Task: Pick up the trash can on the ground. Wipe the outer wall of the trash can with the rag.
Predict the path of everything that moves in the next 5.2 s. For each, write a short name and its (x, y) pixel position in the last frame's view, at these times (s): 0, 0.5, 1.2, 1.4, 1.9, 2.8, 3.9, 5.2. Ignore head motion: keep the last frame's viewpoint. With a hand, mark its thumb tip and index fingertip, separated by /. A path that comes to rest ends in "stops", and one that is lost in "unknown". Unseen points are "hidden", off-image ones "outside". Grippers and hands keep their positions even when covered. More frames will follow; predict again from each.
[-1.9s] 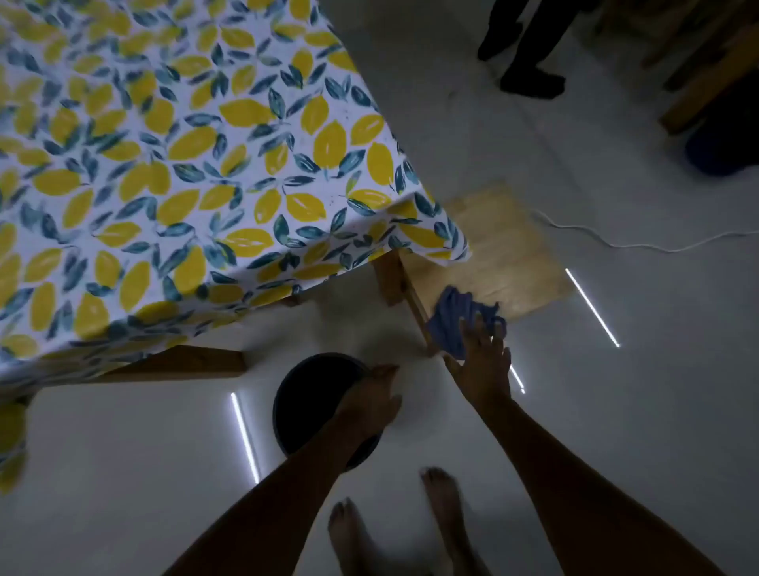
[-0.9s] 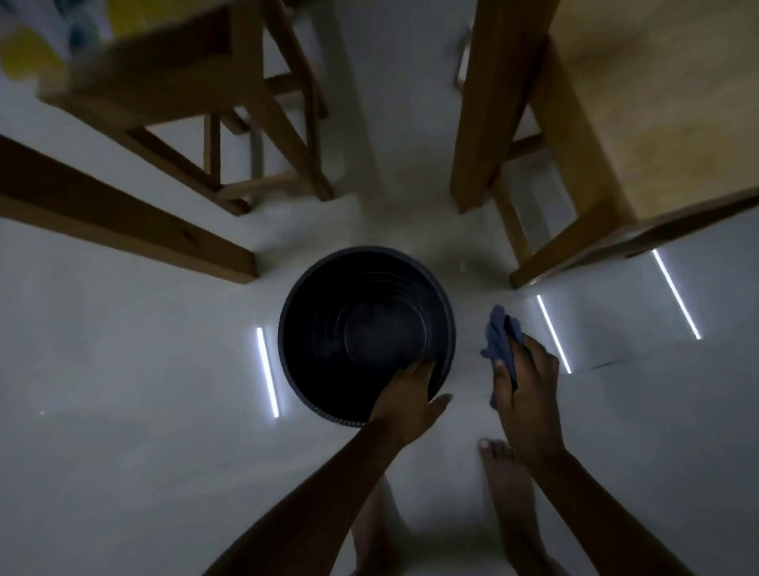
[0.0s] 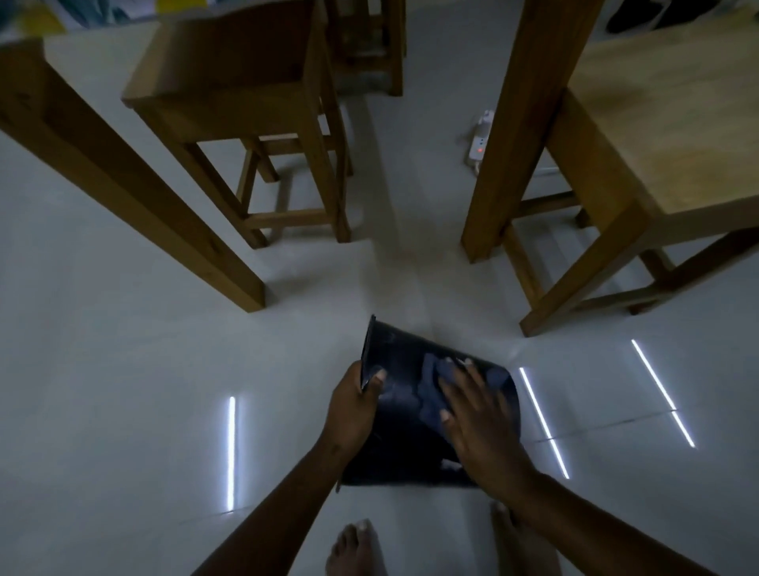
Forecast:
blue rag: (441, 382) (423, 375) (463, 365) (412, 358) (424, 347) (435, 348) (436, 345) (464, 341)
black plastic trash can: (421, 413) (426, 402) (430, 416) (425, 420) (425, 420) (420, 411) (423, 398) (433, 393)
left hand: (383, 369)/(383, 367) (376, 369)/(382, 365) (379, 382)/(386, 380) (379, 382)/(385, 380) (378, 384)/(384, 384) (377, 350)/(377, 364) (381, 358)/(380, 366) (380, 367)/(379, 372)
right hand: (431, 410)/(433, 371) (405, 415)/(394, 382) (459, 360)/(458, 352) (412, 370)/(407, 355) (424, 342)/(421, 337) (441, 360)/(442, 341) (416, 367)/(412, 336) (453, 357)/(461, 338)

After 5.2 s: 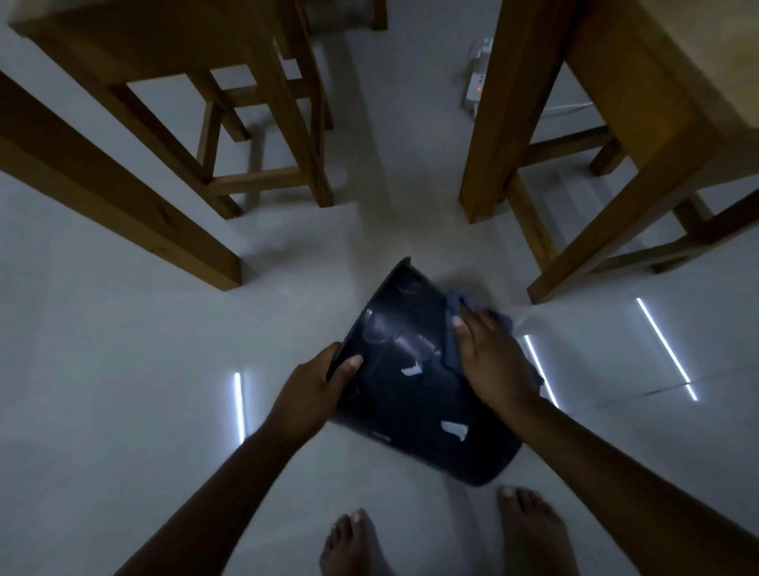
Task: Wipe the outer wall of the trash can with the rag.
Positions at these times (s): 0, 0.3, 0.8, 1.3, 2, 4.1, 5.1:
blue rag: (463, 316) (434, 328) (447, 329) (472, 339) (456, 362) (455, 375) (441, 341)
black plastic trash can: (427, 378) (428, 394) (430, 398) (433, 391) (433, 396) (428, 405) (426, 393)
left hand: (362, 351)/(362, 357) (372, 331)/(371, 340) (382, 326)/(379, 338) (382, 322)/(379, 334) (384, 317)/(378, 342) (380, 322)/(372, 354) (379, 326)/(374, 348)
right hand: (449, 336)/(460, 311) (401, 357)/(398, 316) (425, 377)/(413, 351) (462, 351)/(467, 320) (417, 401)/(410, 355) (422, 407)/(418, 358) (409, 372)/(402, 330)

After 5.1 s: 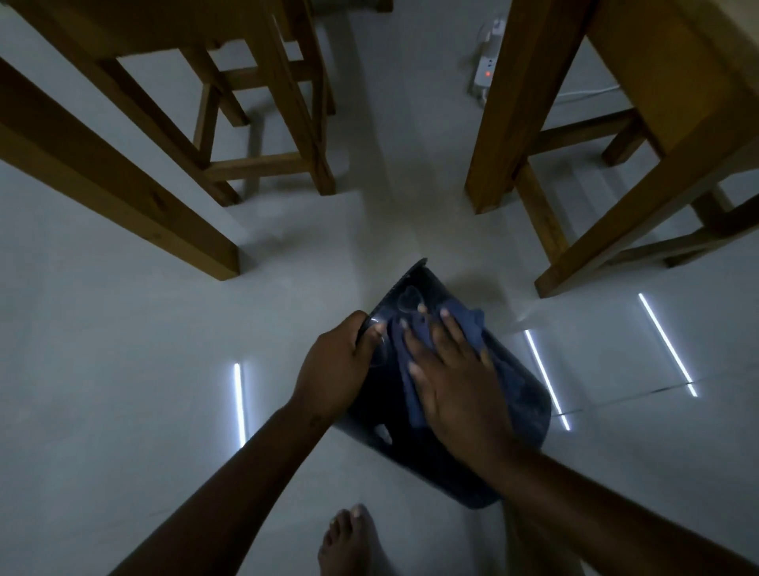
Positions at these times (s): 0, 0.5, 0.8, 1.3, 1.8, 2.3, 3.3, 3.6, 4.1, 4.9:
blue rag: (448, 335) (463, 310) (456, 331) (443, 320) (472, 329) (483, 343) (446, 323) (470, 332) (450, 288) (450, 325)
black plastic trash can: (433, 390) (440, 393) (442, 384) (431, 375) (426, 379) (426, 374) (442, 366) (438, 364) (441, 371) (435, 352)
left hand: (383, 318)/(378, 341) (386, 320)/(381, 344) (390, 325)/(385, 341) (374, 312)/(371, 335) (372, 314)/(368, 336) (374, 311)/(368, 331) (370, 332)/(371, 353) (370, 327)/(368, 346) (367, 336)/(371, 354) (372, 335)/(384, 341)
right hand: (415, 367)/(408, 323) (451, 331)/(458, 302) (414, 368)/(411, 322) (430, 350)/(430, 308) (462, 354)/(463, 310) (432, 378)/(439, 332) (405, 346)/(414, 303) (431, 361)/(436, 324) (425, 291)/(429, 271) (416, 350)/(414, 311)

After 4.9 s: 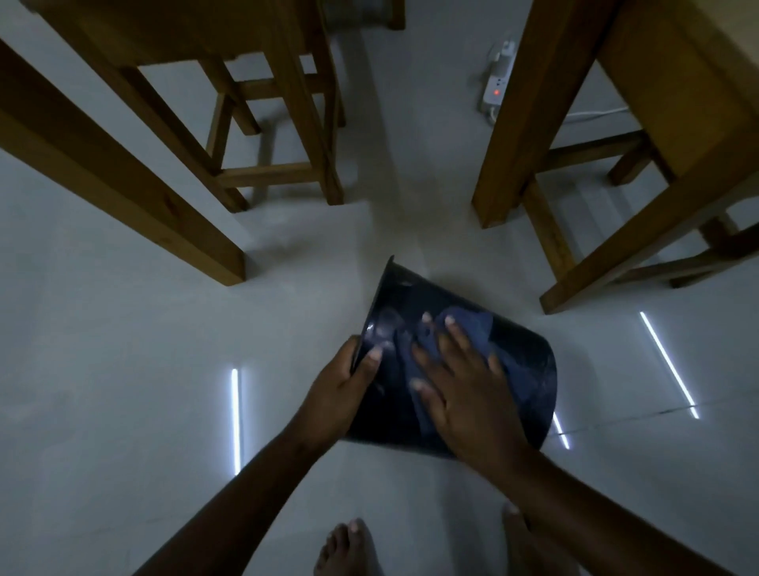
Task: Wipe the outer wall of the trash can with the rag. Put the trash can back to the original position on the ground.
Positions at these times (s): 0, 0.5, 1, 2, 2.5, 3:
blue rag: (457, 338) (446, 335) (449, 334) (437, 325) (489, 322) (568, 317)
black plastic trash can: (441, 366) (428, 387) (428, 379) (423, 392) (362, 294) (359, 326)
left hand: (379, 347)/(390, 353) (373, 323)/(384, 340) (371, 345)/(380, 350) (377, 322)/(387, 334) (403, 377)/(407, 366) (480, 381)/(456, 345)
right hand: (422, 363)/(421, 323) (419, 360)/(414, 324) (430, 344)/(429, 310) (430, 354)/(426, 321) unknown

